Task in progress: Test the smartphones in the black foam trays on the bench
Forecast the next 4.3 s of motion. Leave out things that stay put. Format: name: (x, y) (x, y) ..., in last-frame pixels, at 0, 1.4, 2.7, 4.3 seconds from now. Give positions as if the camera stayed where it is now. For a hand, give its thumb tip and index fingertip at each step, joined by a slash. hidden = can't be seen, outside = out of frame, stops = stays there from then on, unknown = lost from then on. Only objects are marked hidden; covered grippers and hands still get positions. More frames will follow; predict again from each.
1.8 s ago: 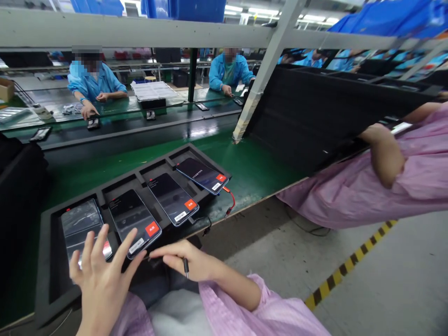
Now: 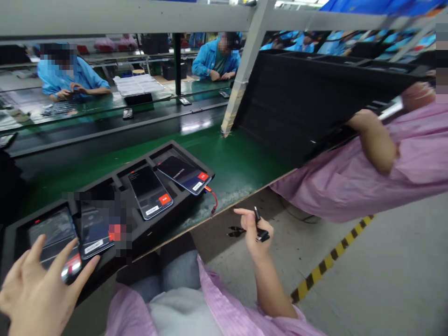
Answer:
bunch of short black adapter cables: (251, 231) (221, 213) (218, 195) (228, 194)
short red adapter cable: (216, 200) (210, 190) hidden hidden
left hand: (89, 251)/(78, 228) (198, 192)/(193, 178) (172, 149)/(167, 152) (173, 156)/(166, 156)
right hand: (246, 214)/(233, 214) (217, 189)/(205, 187) (210, 193)/(209, 194) (212, 183)/(207, 187)

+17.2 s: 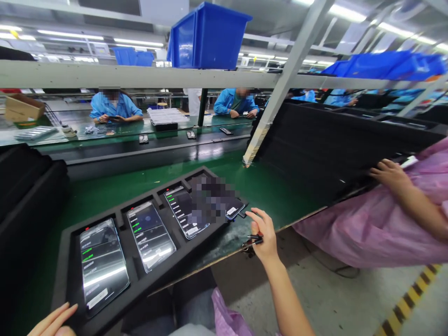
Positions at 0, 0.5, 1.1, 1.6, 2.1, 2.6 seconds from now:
bunch of short black adapter cables: (252, 243) (254, 238) (257, 238) (255, 239) (258, 240) (262, 242)
right hand: (252, 223)/(243, 215) (250, 212)/(240, 214) (251, 209)/(239, 215) (250, 207)/(237, 214) (251, 209)/(237, 214) (254, 215)/(237, 214)

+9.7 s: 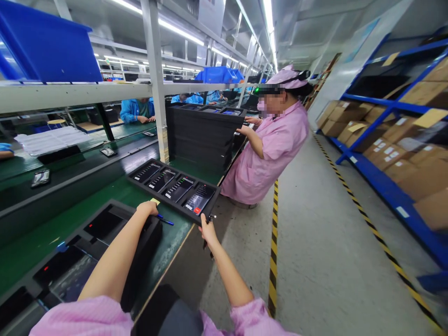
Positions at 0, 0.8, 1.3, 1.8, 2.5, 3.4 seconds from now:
black foam tray of smartphones: (172, 187) (172, 186) (191, 193) (201, 181) (200, 179) (194, 192)
bunch of short black adapter cables: (209, 238) (209, 236) (228, 242) (237, 227) (242, 229) (236, 252)
dark smartphone with blue edges: (198, 199) (198, 199) (223, 206) (231, 192) (230, 189) (226, 206)
right hand: (200, 213)/(199, 219) (208, 208)/(208, 216) (233, 218)/(235, 224) (238, 203)/(240, 209) (247, 204)/(242, 211) (231, 226)/(233, 233)

